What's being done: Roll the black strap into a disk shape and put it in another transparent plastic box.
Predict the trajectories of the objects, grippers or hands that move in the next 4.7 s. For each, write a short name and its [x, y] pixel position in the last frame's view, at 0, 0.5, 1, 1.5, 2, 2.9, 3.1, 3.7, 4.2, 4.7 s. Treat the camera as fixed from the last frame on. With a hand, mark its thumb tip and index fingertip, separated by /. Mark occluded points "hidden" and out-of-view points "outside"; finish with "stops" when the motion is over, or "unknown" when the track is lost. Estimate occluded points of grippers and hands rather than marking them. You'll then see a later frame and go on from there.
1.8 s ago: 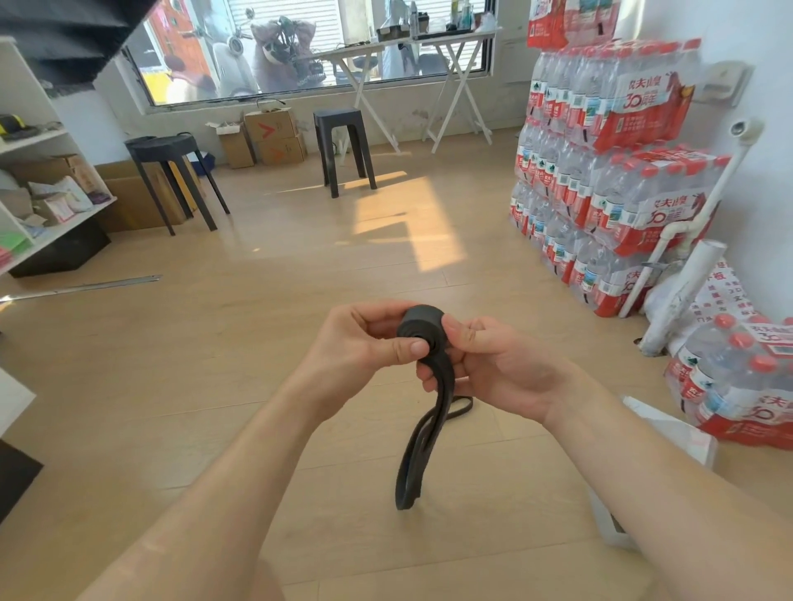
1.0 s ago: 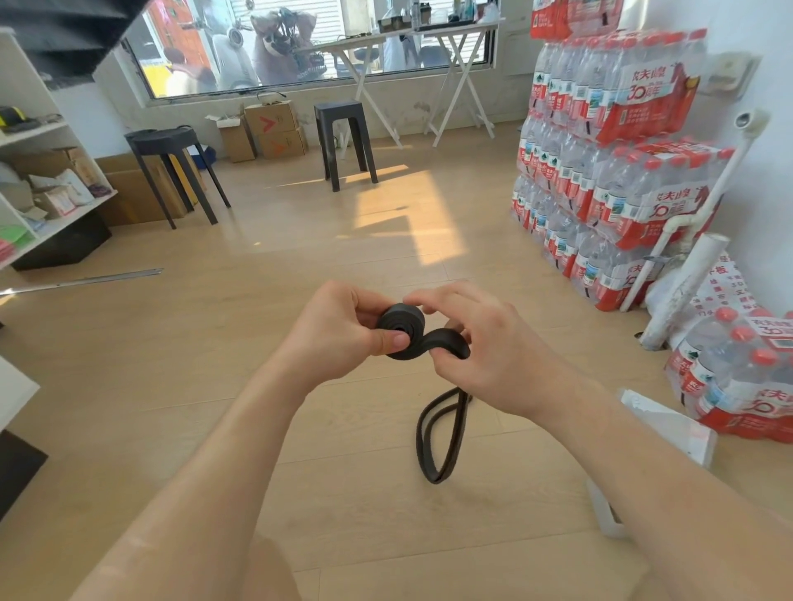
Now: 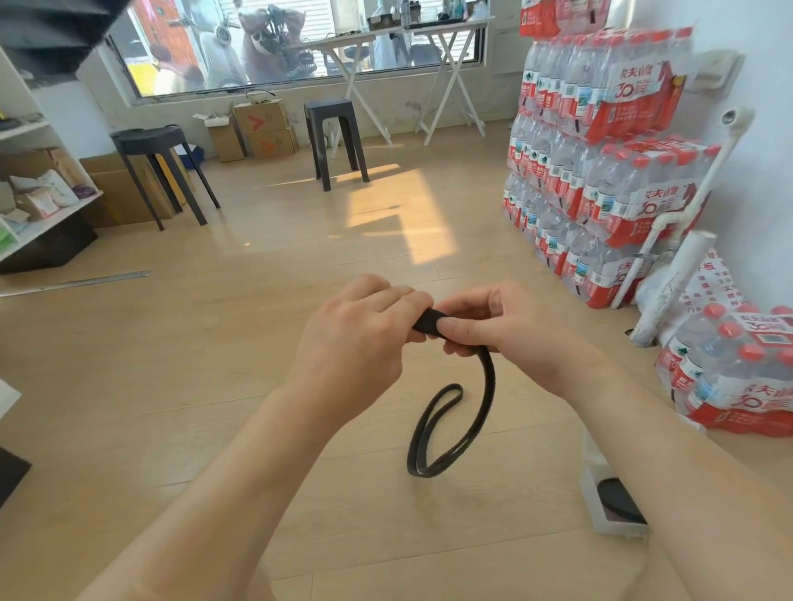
black rubber strap: [428, 323] [413, 310] [401, 293] [414, 290] [422, 297] [412, 322] [390, 306] [414, 315] [416, 316] [408, 300]
left hand: [412, 319]/[421, 307] [396, 309]/[408, 283] [386, 290]/[388, 270] [402, 289]/[399, 276] [413, 296]/[413, 289] [439, 365]/[426, 292] [426, 342]/[400, 273] [438, 362]/[420, 278] [422, 362]/[426, 280] [433, 340]/[414, 264]
right hand: [435, 329]/[424, 323] [439, 309]/[431, 310] [416, 308]/[419, 282] [423, 307]/[433, 275] [428, 313]/[435, 292] [433, 311]/[412, 321] [424, 325]/[402, 330] [405, 342]/[410, 330] [416, 358]/[415, 303] [442, 327]/[412, 300]

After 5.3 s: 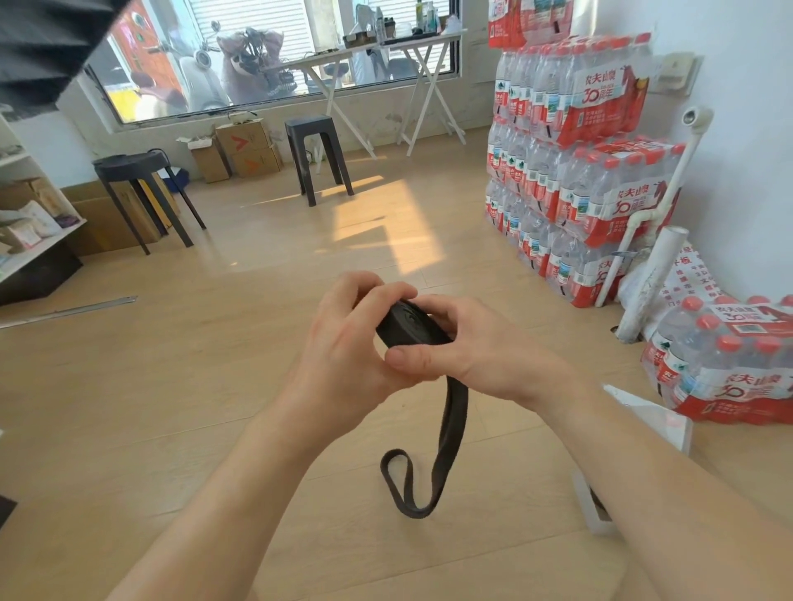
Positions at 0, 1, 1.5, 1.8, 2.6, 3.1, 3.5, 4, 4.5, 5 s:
black rubber strap: [409, 327] [395, 332] [381, 342] [385, 344] [383, 303] [383, 332] [398, 292] [378, 302] [381, 326] [391, 290]
left hand: [427, 369]/[409, 292] [384, 355]/[399, 311] [375, 363]/[394, 323] [382, 358]/[398, 315] [379, 311]/[363, 283] [377, 339]/[383, 299] [410, 312]/[396, 282] [389, 331]/[382, 305] [385, 354]/[388, 327] [398, 311]/[384, 290]
right hand: [385, 353]/[381, 324] [398, 372]/[375, 327] [404, 375]/[378, 290] [398, 374]/[373, 301] [402, 356]/[392, 273] [408, 365]/[390, 304] [410, 316]/[413, 287] [407, 359]/[399, 286] [416, 359]/[383, 280] [414, 338]/[405, 255]

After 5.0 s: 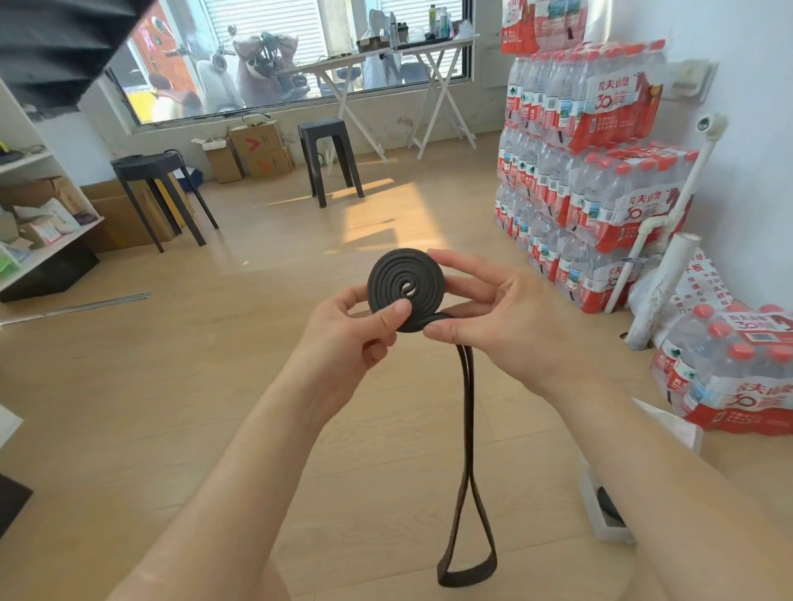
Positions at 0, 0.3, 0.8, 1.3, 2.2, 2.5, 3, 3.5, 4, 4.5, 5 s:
black rubber strap: [406, 289] [404, 276] [394, 294] [400, 318] [395, 290] [388, 294] [394, 314] [422, 284] [389, 292] [403, 327] [421, 291]
left hand: [412, 309]/[399, 289] [412, 293]/[408, 292] [390, 314]/[382, 297] [395, 337]/[396, 314] [398, 307]/[388, 291] [391, 312]/[381, 293] [395, 333]/[388, 304] [422, 311]/[403, 281] [386, 312]/[380, 296] [395, 343]/[397, 318] [420, 322]/[412, 296]
right hand: [427, 336]/[421, 255] [411, 323]/[426, 245] [417, 341]/[416, 275] [423, 356]/[398, 270] [405, 357]/[408, 254] [432, 353]/[418, 302] [430, 358]/[420, 307] [432, 307]/[438, 302] [427, 347]/[427, 314] [427, 372]/[412, 317] [427, 316]/[429, 299]

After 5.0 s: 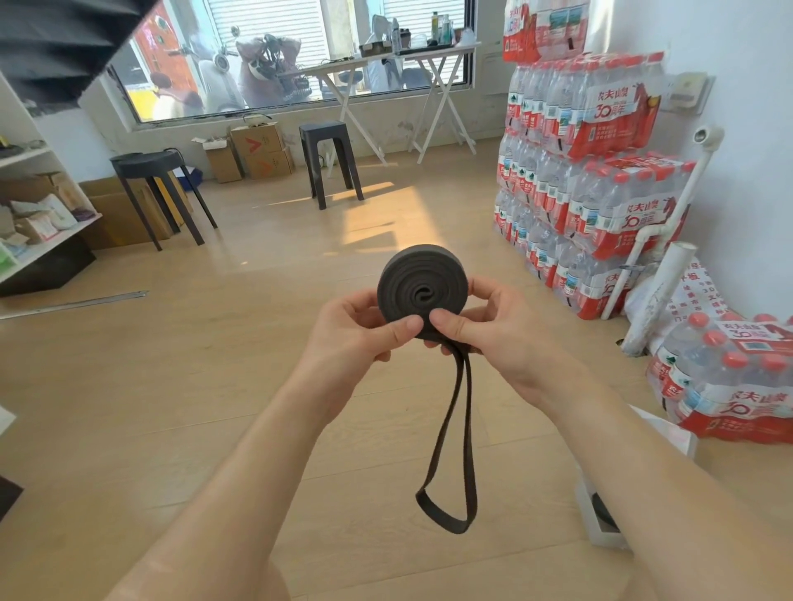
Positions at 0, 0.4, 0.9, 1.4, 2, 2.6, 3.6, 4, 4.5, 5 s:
black rubber strap: [423, 292] [403, 290] [403, 314] [409, 323] [393, 296] [403, 321] [388, 282] [398, 309] [410, 320] [403, 278]
left hand: [421, 323]/[414, 297] [402, 316]/[396, 300] [397, 335]/[397, 316] [403, 341]/[397, 317] [388, 320]/[384, 304] [393, 340]/[393, 318] [390, 313]/[383, 293] [394, 339]/[393, 312] [405, 344]/[401, 313] [404, 318]/[398, 303]
right hand: [429, 317]/[430, 301] [422, 357]/[425, 298] [436, 359]/[432, 311] [424, 347]/[433, 325] [426, 349]/[422, 334] [423, 343]/[419, 308] [416, 364]/[416, 336] [431, 357]/[423, 319] [429, 335]/[425, 321] [421, 359]/[413, 316]

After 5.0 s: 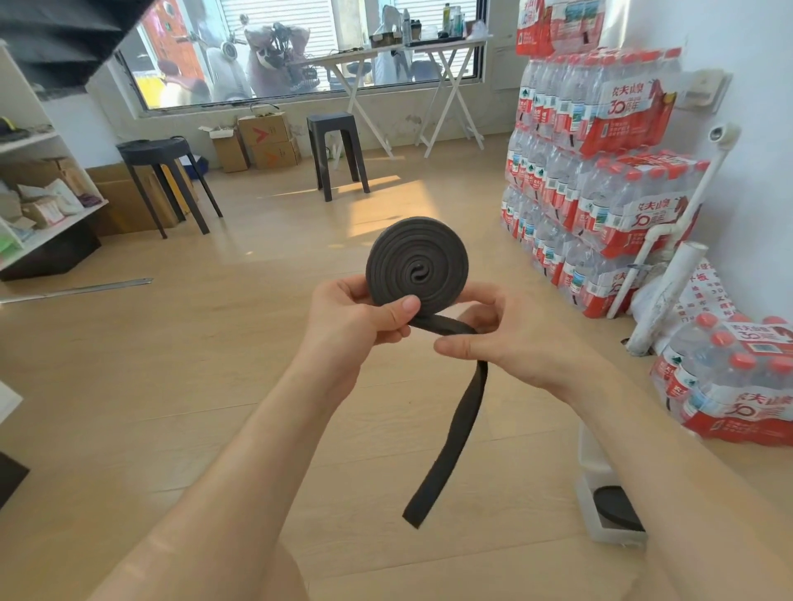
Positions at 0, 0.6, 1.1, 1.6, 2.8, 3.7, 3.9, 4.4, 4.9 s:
black rubber strap: [418, 268] [418, 293] [422, 316] [435, 266] [419, 305] [404, 289] [406, 298] [415, 318] [426, 261]
left hand: [418, 308]/[411, 292] [410, 331]/[411, 309] [407, 343]/[412, 320] [429, 294]/[423, 279] [398, 318]/[400, 299] [401, 318]/[398, 303] [401, 327]/[401, 308] [404, 339]/[405, 319] [439, 299]/[426, 281]
right hand: [433, 349]/[426, 306] [460, 339]/[448, 318] [449, 355]/[438, 321] [441, 300]/[440, 291] [438, 343]/[439, 315] [452, 356]/[444, 334] [455, 341]/[446, 327] [437, 337]/[434, 313] [439, 296]/[434, 286]

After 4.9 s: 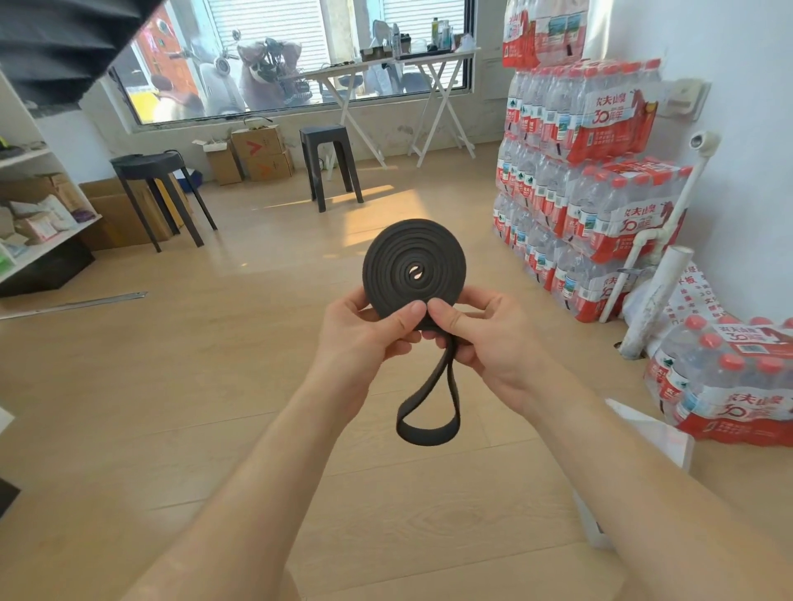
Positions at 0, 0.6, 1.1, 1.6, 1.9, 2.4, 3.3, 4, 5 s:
black rubber strap: [414, 273] [396, 299] [404, 314] [421, 272] [408, 292] [411, 297] [401, 278] [400, 294] [451, 331]
left hand: [427, 310]/[414, 292] [390, 336]/[387, 312] [395, 346]/[394, 315] [411, 305]/[401, 287] [392, 321]/[385, 302] [394, 326]/[390, 303] [397, 318]/[393, 308] [390, 332]/[388, 324] [441, 334]/[449, 309]
right hand: [427, 306]/[422, 296] [427, 357]/[424, 324] [420, 355]/[426, 327] [415, 335]/[418, 301] [429, 355]/[425, 330] [430, 342]/[429, 321] [432, 353]/[433, 336] [443, 338]/[442, 247] [453, 340]/[442, 309]

